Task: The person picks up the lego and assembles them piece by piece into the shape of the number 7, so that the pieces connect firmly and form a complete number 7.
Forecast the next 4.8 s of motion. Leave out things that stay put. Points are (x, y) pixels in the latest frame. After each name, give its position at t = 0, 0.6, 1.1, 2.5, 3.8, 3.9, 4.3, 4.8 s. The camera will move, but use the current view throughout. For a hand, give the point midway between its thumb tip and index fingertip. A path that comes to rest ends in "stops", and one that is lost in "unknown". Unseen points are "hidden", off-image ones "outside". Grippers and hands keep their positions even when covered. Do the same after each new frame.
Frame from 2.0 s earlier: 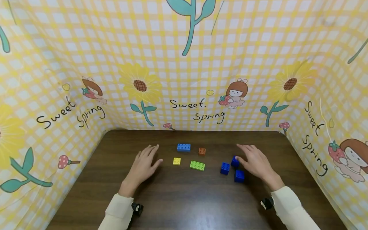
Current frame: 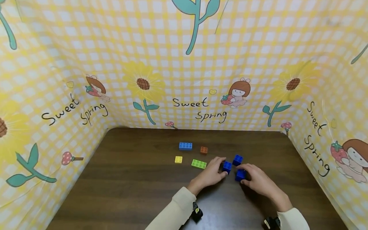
dark blue square brick: (227, 167) (227, 168) (226, 168) (206, 179) (200, 180) stops
dark blue square brick: (240, 175) (241, 175) (241, 174) (230, 169) (207, 173) (206, 172) (203, 174) (202, 175)
left hand: (220, 164) (224, 166) (222, 168) (203, 179) (196, 181) stops
right hand: (231, 174) (232, 174) (232, 175) (220, 168) (199, 172) (198, 172) (195, 173) (194, 175)

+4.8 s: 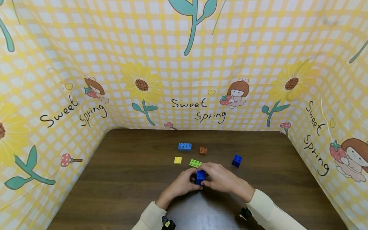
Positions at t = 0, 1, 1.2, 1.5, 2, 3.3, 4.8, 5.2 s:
left hand: (196, 181) (196, 180) (196, 180) (196, 180) (197, 180) (196, 180) (198, 172) (197, 171)
right hand: (193, 176) (193, 176) (193, 176) (193, 177) (194, 177) (204, 169) (228, 157) (228, 158)

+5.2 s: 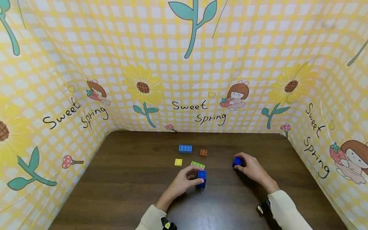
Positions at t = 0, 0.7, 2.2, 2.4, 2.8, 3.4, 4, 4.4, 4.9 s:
dark blue square brick: (237, 162) (237, 162) (227, 159) (225, 160) (219, 161) (211, 164) (204, 169) stops
right hand: (228, 160) (229, 161) (218, 158) (215, 159) (209, 160) (202, 163) (195, 169) stops

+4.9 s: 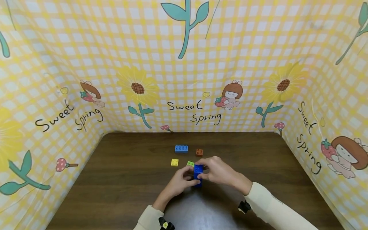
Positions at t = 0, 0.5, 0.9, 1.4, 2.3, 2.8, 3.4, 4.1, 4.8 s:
left hand: (193, 175) (193, 175) (193, 175) (194, 177) (189, 166) (190, 163) (190, 167) (191, 168) (188, 160)

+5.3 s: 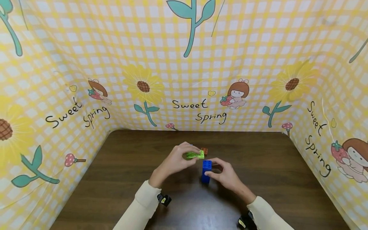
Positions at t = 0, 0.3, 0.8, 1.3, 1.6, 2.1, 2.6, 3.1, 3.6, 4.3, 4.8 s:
dark blue square brick: (205, 180) (205, 180) (205, 180) (205, 179) (205, 180) (205, 180) (205, 180) (205, 179) (212, 177) (230, 168) (231, 167)
dark blue square brick: (206, 174) (206, 173) (206, 174) (206, 174) (206, 174) (206, 174) (206, 174) (206, 174) (213, 171) (232, 162) (232, 162)
dark blue square brick: (207, 165) (207, 165) (207, 168) (207, 169) (207, 169) (207, 169) (207, 169) (207, 169) (214, 166) (233, 157) (234, 157)
lime green rectangular plate: (195, 155) (199, 156) (203, 160) (202, 162) (203, 162) (202, 162) (203, 163) (204, 162) (211, 159) (231, 151) (231, 150)
left hand: (193, 156) (196, 157) (200, 162) (200, 163) (200, 164) (201, 164) (200, 165) (201, 164) (195, 157) (180, 162) (174, 166)
right hand: (199, 166) (199, 165) (198, 166) (198, 166) (198, 166) (198, 166) (198, 167) (198, 166) (206, 163) (226, 153) (228, 151)

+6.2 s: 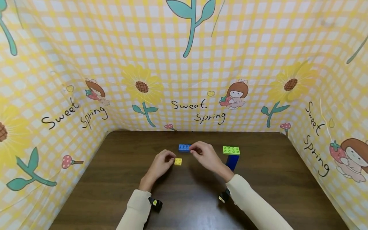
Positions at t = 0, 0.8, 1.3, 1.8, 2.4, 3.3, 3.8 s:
yellow square plate: (178, 162) (178, 162) (178, 162) (178, 161) (180, 159) (184, 158) (184, 158)
left hand: (170, 157) (172, 163) (173, 163) (173, 161) (174, 158) (176, 158) (177, 155)
right hand: (183, 150) (177, 152) (178, 156) (178, 154) (178, 151) (181, 150) (178, 155)

